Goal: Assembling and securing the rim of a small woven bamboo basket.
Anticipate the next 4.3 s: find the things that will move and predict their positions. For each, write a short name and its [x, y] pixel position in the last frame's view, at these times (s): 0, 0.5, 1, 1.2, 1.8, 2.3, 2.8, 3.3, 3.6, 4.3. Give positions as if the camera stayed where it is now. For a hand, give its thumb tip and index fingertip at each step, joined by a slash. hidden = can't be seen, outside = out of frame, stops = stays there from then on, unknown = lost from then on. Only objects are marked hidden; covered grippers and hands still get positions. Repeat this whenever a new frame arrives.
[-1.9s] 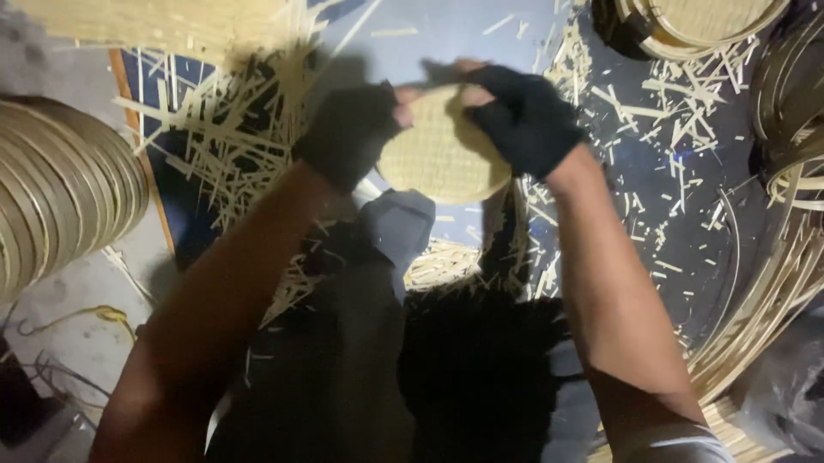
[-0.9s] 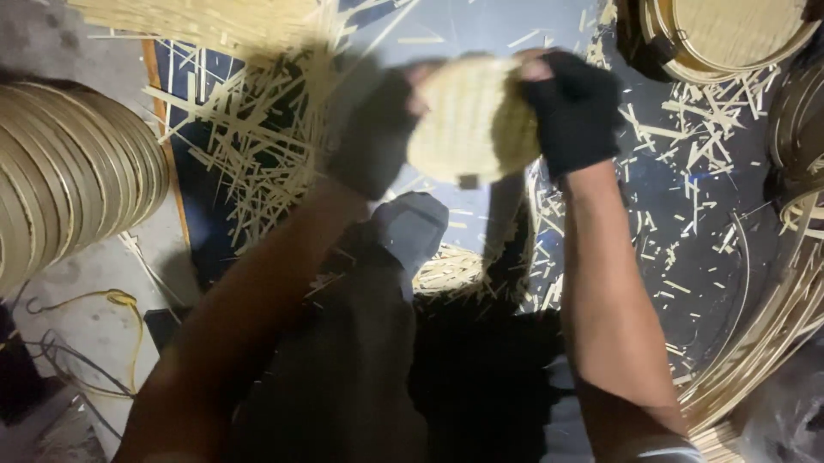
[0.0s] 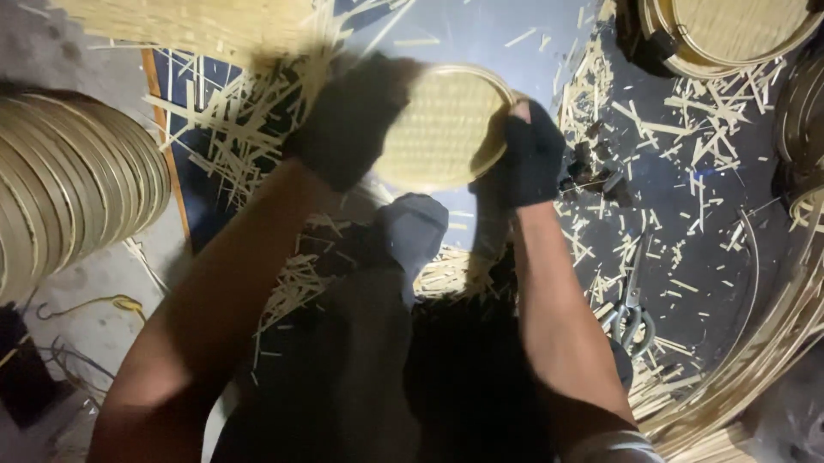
small round woven bamboo basket: [442, 127] [454, 152] [468, 172] [473, 170] [483, 185] [507, 184] [558, 194] [797, 20] outside outside
black binder clip: hidden hidden hidden hidden [486, 159] [503, 162] [602, 163] [730, 111] [743, 90] [766, 110]
left hand: [401, 101]/[414, 86] [440, 118]/[445, 102] [465, 148]/[463, 140] [472, 147]/[473, 141] [463, 163]/[484, 150] [466, 157]/[477, 147] [427, 163]/[412, 101] [425, 181]/[407, 106] stops
right hand: [504, 113]/[491, 109] [476, 109]/[472, 112] [482, 140]/[482, 123] [480, 137]/[477, 133] [513, 162]/[508, 154] [524, 165]/[514, 153] [605, 186]/[609, 168] [691, 92]/[692, 91] [708, 54]/[712, 51] [668, 182]/[664, 183]

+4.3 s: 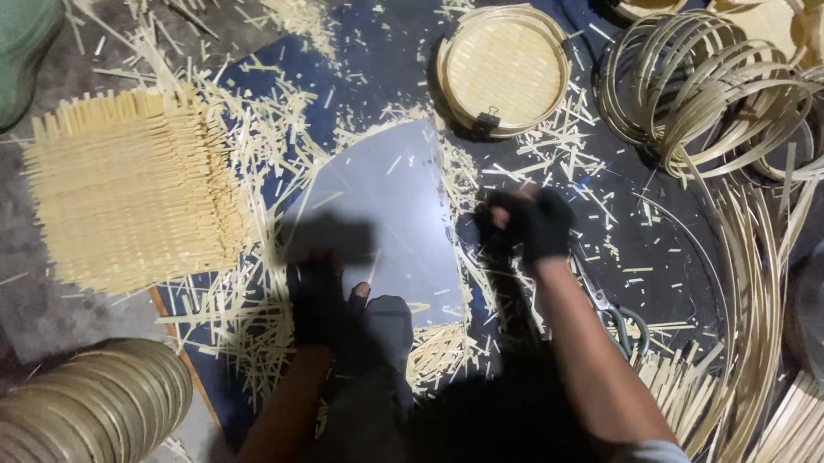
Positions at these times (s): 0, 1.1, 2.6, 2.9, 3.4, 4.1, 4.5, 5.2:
small round woven bamboo basket: hidden outside outside outside outside [287, 377] [335, 242] [345, 263]
long thin bamboo rim strip: hidden hidden [560, 458] [604, 373] [616, 373] [537, 243] [382, 208] [372, 211]
left hand: [364, 287]/[323, 249] outside/[272, 460] outside outside outside [204, 323]/[201, 316] [298, 210]/[309, 197] [323, 225]/[320, 219]
right hand: [517, 200]/[518, 201] [692, 359]/[700, 364] outside [654, 421]/[658, 405] [659, 420]/[664, 401] [561, 275]/[571, 266] [410, 214]/[407, 206] [376, 207]/[376, 199]

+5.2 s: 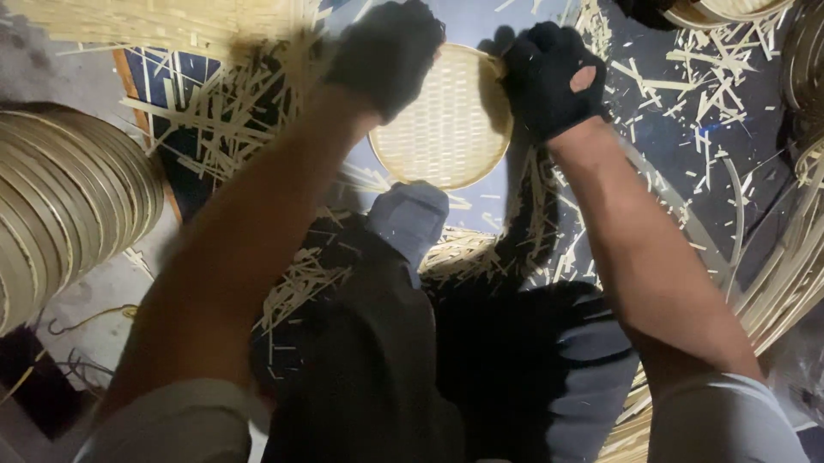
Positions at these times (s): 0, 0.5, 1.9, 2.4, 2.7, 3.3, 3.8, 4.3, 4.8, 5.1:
small round woven bamboo basket: [440, 117] [437, 116] [421, 126] [415, 124] [414, 125] [427, 137] [433, 138] [441, 138] stops
long thin bamboo rim strip: [500, 64] [526, 111] [495, 95] [439, 60] [434, 65] [454, 69] [516, 207] [519, 142] [519, 176] [520, 174]
left hand: [433, 53]/[430, 43] [425, 47]/[424, 46] [407, 64]/[413, 56] [403, 67]/[411, 57] [403, 69]/[411, 59] [424, 78]/[423, 60] [416, 80]/[416, 69] [424, 84]/[415, 79] [424, 76]/[423, 71] [417, 82]/[413, 66]
right hand: [503, 62]/[507, 50] [538, 74]/[552, 82] [508, 50]/[519, 59] [453, 54]/[448, 48] [449, 60]/[438, 52] [472, 75]/[470, 69] [495, 105]/[496, 109] [452, 77]/[455, 65] [508, 122]/[513, 125] [492, 88]/[494, 92]

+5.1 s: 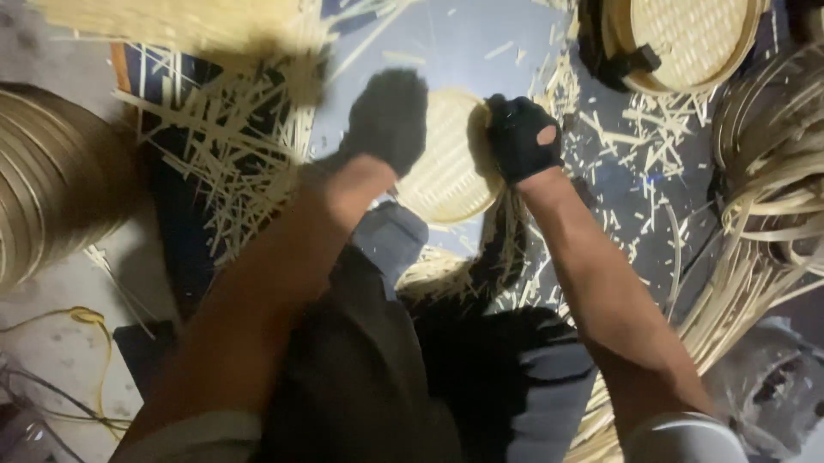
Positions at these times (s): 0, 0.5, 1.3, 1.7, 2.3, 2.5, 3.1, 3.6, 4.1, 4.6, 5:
long thin bamboo rim strip: [506, 193] [496, 136] [508, 159] [499, 128] hidden hidden hidden hidden hidden hidden hidden
left hand: [420, 94]/[417, 77] [427, 99]/[434, 85] [435, 99]/[421, 81] [426, 98]/[430, 80] [426, 110]/[409, 91] [438, 87]/[429, 75] [424, 115]/[422, 103] [422, 106]/[425, 93] [423, 100]/[425, 91] [420, 103]/[429, 94] [426, 108]/[437, 103]
right hand: [489, 110]/[489, 114] [489, 123]/[484, 142] [453, 102]/[460, 105] [481, 136]/[487, 143] [462, 102]/[469, 115] [453, 92]/[464, 97] [472, 108]/[469, 118] [459, 104]/[461, 99] [471, 116]/[468, 110] [477, 126]/[473, 123] [466, 131]/[461, 117]

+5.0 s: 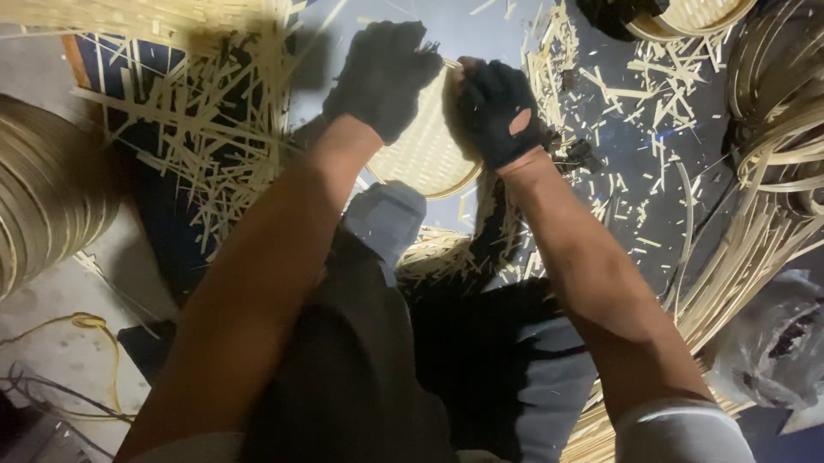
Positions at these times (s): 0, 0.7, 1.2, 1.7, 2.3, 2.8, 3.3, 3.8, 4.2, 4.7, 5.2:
small round woven bamboo basket: [426, 129] [421, 129] [425, 124] [419, 116] [423, 78] [423, 116] [429, 114] [440, 52] [401, 101] [413, 77] [409, 106]
black binder clip: hidden [440, 54] [452, 56] [442, 47] outside [451, 49] [447, 94] [444, 135] [358, 159] hidden hidden
left hand: [414, 68]/[426, 61] [414, 67]/[429, 56] [401, 57]/[408, 55] [358, 154]/[370, 61] [370, 119]/[365, 20] [363, 66]/[376, 59] [380, 61]/[389, 49] [360, 39]/[364, 18] [382, 51]/[396, 25] [368, 43]/[385, 13] [381, 74]/[390, 51]
right hand: [461, 94]/[455, 77] [449, 66]/[448, 57] [491, 115]/[486, 108] [483, 169]/[484, 144] [445, 186]/[484, 119] [462, 42]/[463, 26] [464, 35]/[461, 44] [512, 69]/[495, 70] [445, 35]/[436, 21] [480, 47]/[465, 49] [457, 58]/[448, 44]

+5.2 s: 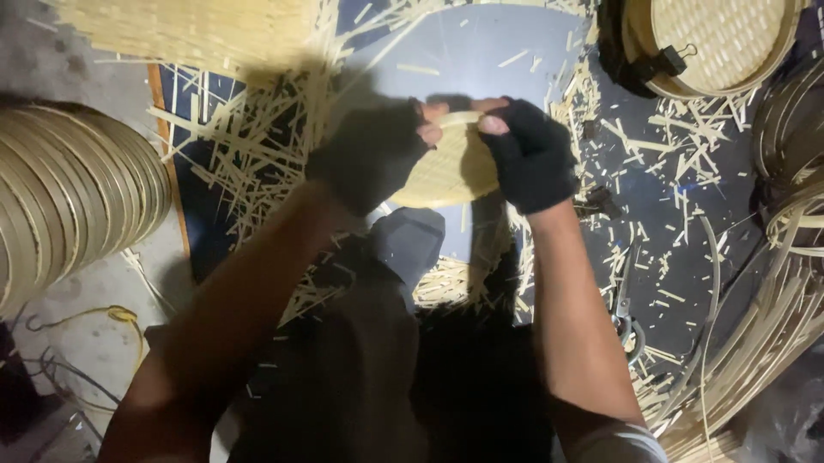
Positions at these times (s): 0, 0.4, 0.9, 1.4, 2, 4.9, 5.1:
small round woven bamboo basket: [451, 159] [465, 161] [470, 170] [470, 176] outside hidden hidden
black binder clip: hidden hidden [473, 136] [485, 150] hidden hidden hidden
left hand: [429, 133]/[437, 116] [437, 149]/[458, 113] [455, 153]/[471, 137] [452, 159]/[471, 141] outside outside outside
right hand: [494, 123]/[488, 111] [523, 145]/[517, 123] [498, 153]/[489, 135] [509, 163]/[506, 140] [550, 244]/[539, 245] unknown

